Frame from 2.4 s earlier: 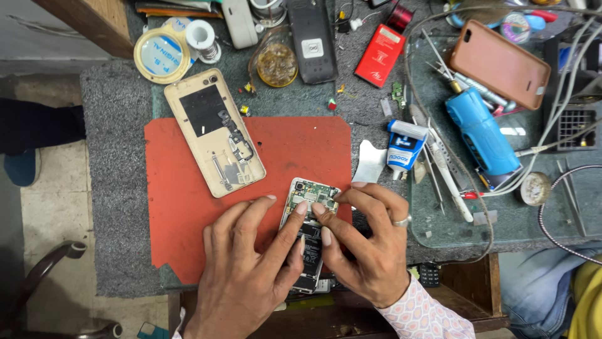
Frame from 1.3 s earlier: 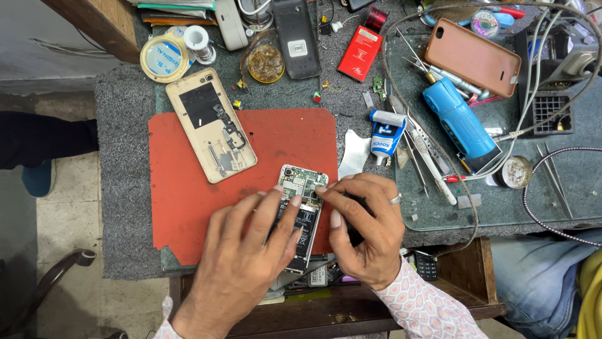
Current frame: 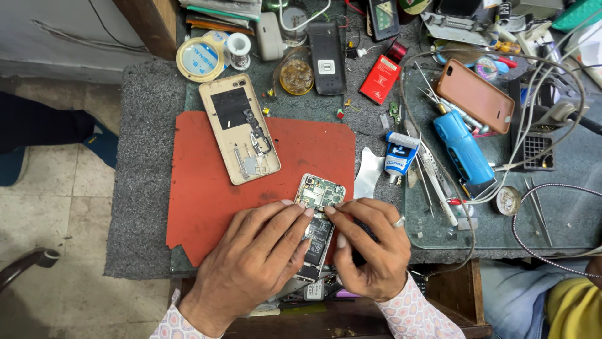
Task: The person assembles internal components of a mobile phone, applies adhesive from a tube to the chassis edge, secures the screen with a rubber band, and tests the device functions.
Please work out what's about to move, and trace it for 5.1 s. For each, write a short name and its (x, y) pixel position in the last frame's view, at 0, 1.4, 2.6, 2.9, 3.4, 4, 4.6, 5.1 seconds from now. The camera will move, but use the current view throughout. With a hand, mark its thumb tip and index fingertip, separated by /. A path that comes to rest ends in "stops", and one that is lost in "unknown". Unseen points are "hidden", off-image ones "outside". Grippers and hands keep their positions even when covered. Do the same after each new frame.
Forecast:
left hand: (306, 246)/(305, 211) (308, 248)/(309, 216) (308, 245)/(300, 207) (318, 258)/(319, 220) (317, 255)/(313, 216) (315, 257)/(313, 218) (316, 256)/(311, 218) (299, 237)/(293, 203)
right hand: (343, 234)/(329, 208) (345, 232)/(332, 207) (366, 238)/(358, 219) (353, 242)/(344, 220) (355, 240)/(344, 218) (353, 238)/(343, 217) (347, 235)/(340, 216) (342, 230)/(340, 218)

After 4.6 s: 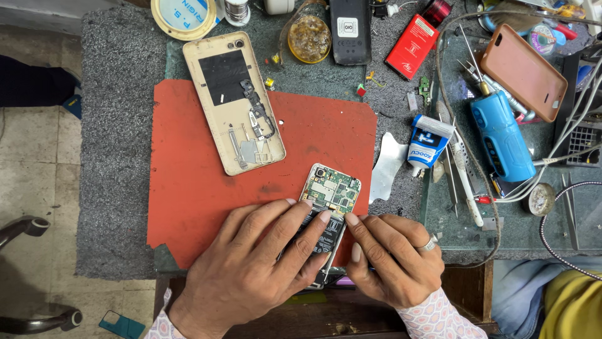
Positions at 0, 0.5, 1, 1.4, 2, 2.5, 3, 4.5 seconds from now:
opened smartphone with exposed battery and circuit board: (322, 224) (323, 228) (324, 228) (324, 227) (323, 227) (324, 228) (332, 210) (335, 238)
light blue banknote: hidden hidden hidden hidden hidden (78, 161) (193, 188) hidden
left hand: (324, 260)/(320, 216) (306, 239)/(301, 201) (310, 245)/(307, 198) (313, 244)/(308, 196) (320, 234)/(299, 200) (322, 261)/(305, 206) (317, 255)/(304, 213) (338, 285)/(326, 223)
right hand: (359, 235)/(352, 215) (354, 231)/(353, 218) (354, 232)/(356, 219) (354, 234)/(355, 220) (354, 233)/(353, 219) (370, 232)/(368, 215) (212, 240)/(185, 196) (420, 218)/(424, 196)

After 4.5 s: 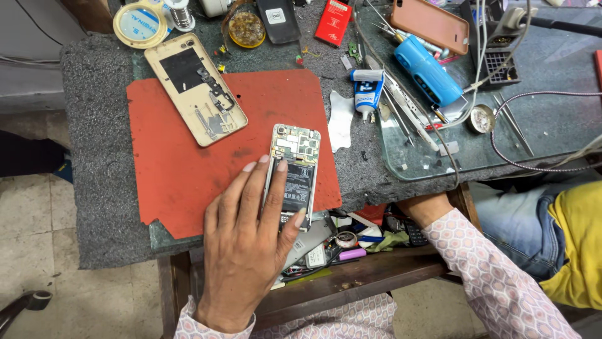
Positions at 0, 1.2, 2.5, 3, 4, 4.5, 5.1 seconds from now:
opened smartphone with exposed battery and circuit board: (291, 176) (285, 187) (293, 181) (304, 201) (303, 188) (294, 184) (294, 183)
left hand: (303, 214)/(280, 166) (308, 201)/(289, 158) (308, 206)/(269, 154) (307, 221)/(271, 160) (213, 165)/(189, 139) (204, 143)/(175, 117) (205, 143)/(175, 117)
right hand: (391, 177)/(388, 156) (324, 195)/(304, 158) (333, 171)/(337, 135) (324, 195)/(329, 182) (318, 184)/(313, 153) (299, 175)/(302, 148) (301, 182)/(303, 149)

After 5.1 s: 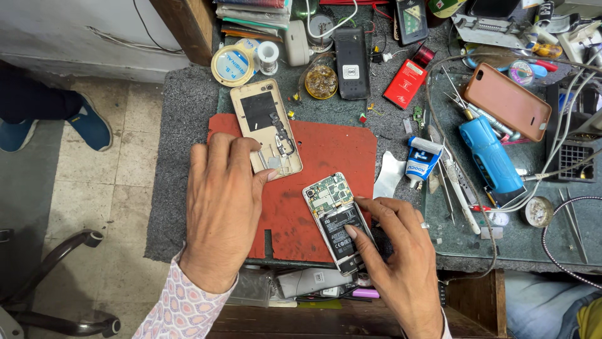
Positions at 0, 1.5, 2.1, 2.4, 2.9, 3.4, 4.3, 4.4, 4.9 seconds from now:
black motherboard cover bracket: (283, 137) (322, 197) (326, 190) (324, 193) (323, 192) (329, 185) (330, 187) (329, 186) (325, 183)
left hand: (272, 173)/(253, 146) (294, 208)/(320, 175) (289, 228)/(281, 199) (300, 234)/(296, 200) (311, 241)/(304, 202) (312, 230)/(316, 190) (332, 215)/(328, 177) (335, 214)/(332, 175) (347, 227)/(332, 175)
right hand: (350, 231)/(360, 199) (351, 216)/(356, 180) (360, 196)/(346, 182) (344, 195)/(331, 178) (350, 198)/(334, 174) (362, 208)/(334, 176) (383, 197)/(366, 167) (381, 197)/(365, 170) (423, 193)/(423, 171)

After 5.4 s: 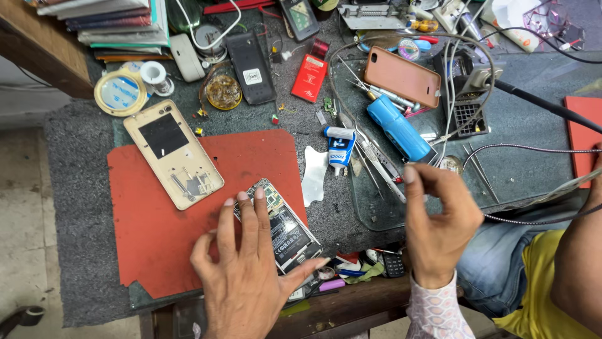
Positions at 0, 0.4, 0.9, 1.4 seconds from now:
opened smartphone with exposed battery and circuit board: (279, 229) (268, 233) (256, 232) (259, 235)
black motherboard cover bracket: (256, 198) (259, 194) (256, 193) (243, 204)
slim silver screwdriver: (393, 98) (393, 98) (391, 97) (410, 112)
left hand: (319, 258)/(254, 196) (296, 272)/(250, 197) (293, 275)/(250, 194) (289, 284)/(237, 202)
right hand: (410, 170)/(414, 169) (382, 215)/(387, 208) (424, 112)/(425, 103) (423, 105)/(430, 95)

